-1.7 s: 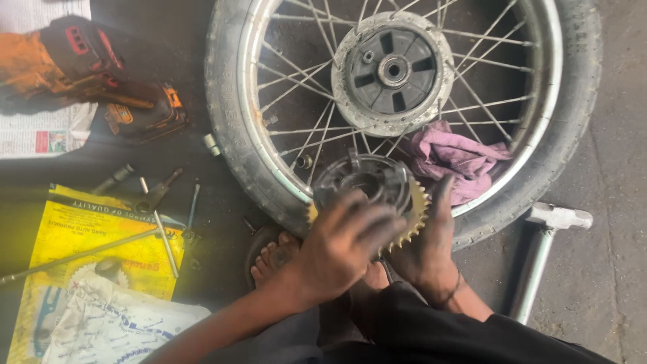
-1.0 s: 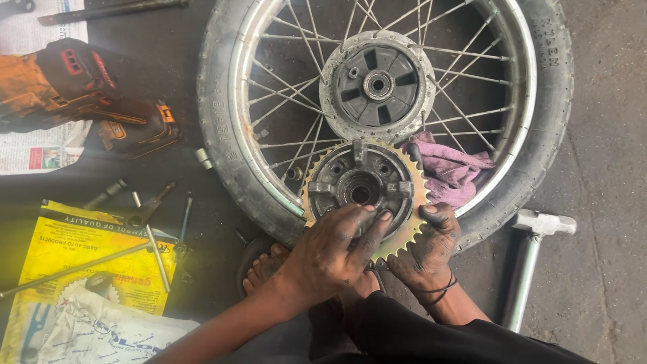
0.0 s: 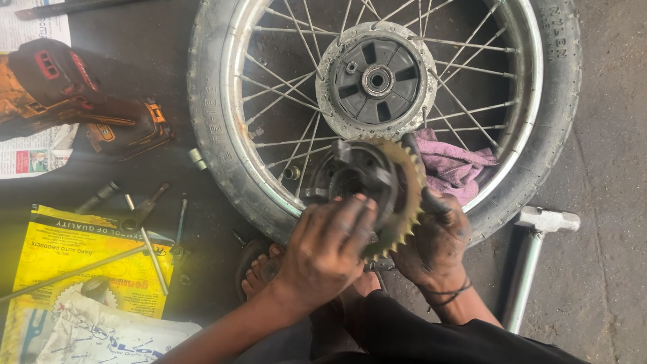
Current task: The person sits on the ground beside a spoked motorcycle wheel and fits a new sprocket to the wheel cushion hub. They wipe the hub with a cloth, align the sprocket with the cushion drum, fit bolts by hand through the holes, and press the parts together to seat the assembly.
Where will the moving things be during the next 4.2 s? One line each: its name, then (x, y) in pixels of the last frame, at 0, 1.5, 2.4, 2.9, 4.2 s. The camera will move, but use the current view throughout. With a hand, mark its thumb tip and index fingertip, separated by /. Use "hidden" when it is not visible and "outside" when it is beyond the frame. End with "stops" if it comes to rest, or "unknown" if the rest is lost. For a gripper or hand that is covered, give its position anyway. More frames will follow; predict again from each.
gold sprocket with dark cushion hub: (366, 195) (334, 227) (329, 229) (334, 229) (326, 226)
left hand: (364, 241)/(370, 207) (325, 234)/(325, 210) (324, 236)/(325, 201) (324, 237)/(316, 206) (318, 228)/(312, 202)
right hand: (435, 191)/(401, 175) (330, 220)/(335, 201) (335, 221)/(322, 206) (327, 220)/(330, 204) (319, 214)/(318, 196)

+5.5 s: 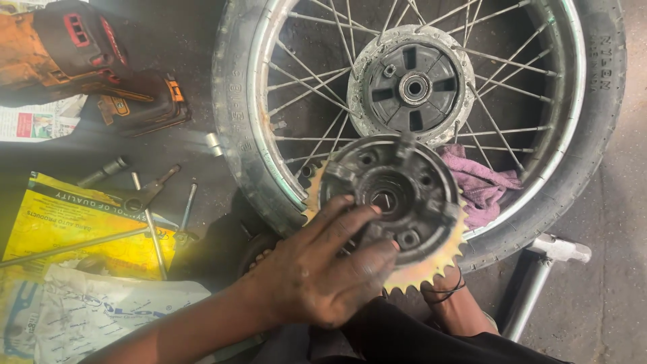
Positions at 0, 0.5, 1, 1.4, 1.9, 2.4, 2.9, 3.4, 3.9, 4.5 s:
gold sprocket with dark cushion hub: (386, 210) (389, 210) (348, 232) (337, 223) (339, 222) (338, 227) (334, 224) (342, 229) (354, 223) (378, 219)
left hand: (385, 287)/(383, 254) (385, 263)/(384, 249) (340, 235)/(309, 195) (327, 227)/(306, 181) (328, 227)/(306, 179) (329, 234)/(318, 185) (325, 229)/(314, 184) (330, 236)/(311, 183) (364, 295)/(383, 300) (388, 276)/(396, 251)
right hand: (419, 209)/(403, 182) (426, 204)/(413, 188) (351, 225)/(360, 212) (332, 219)/(341, 193) (382, 210)/(378, 189) (345, 219)/(348, 199) (352, 207)/(351, 190) (386, 211)/(385, 187) (388, 249)/(417, 210) (440, 251)/(447, 249)

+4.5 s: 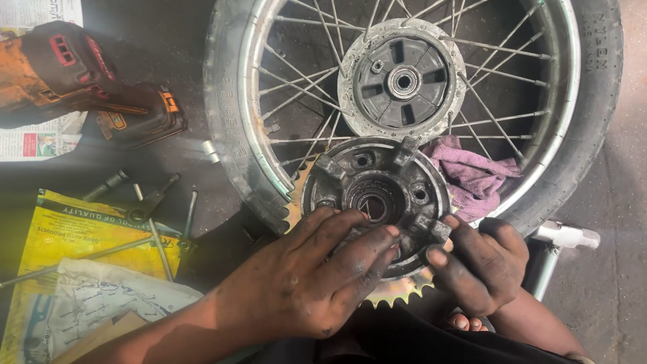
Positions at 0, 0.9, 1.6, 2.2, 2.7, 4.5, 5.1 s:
gold sprocket with dark cushion hub: (371, 214) (381, 215) (371, 203) (363, 202) (358, 198) (353, 163) (357, 180)
left hand: (381, 272)/(388, 247) (379, 287)/(392, 265) (317, 230)/(329, 214) (338, 224)/(328, 197) (337, 219)/(331, 193) unknown
right hand: (436, 245)/(443, 243) (441, 258)/(451, 271) (388, 235)/(378, 239) (386, 249)/(360, 229) (374, 260)/(383, 250) (357, 201)/(354, 192) (353, 221)/(351, 204)

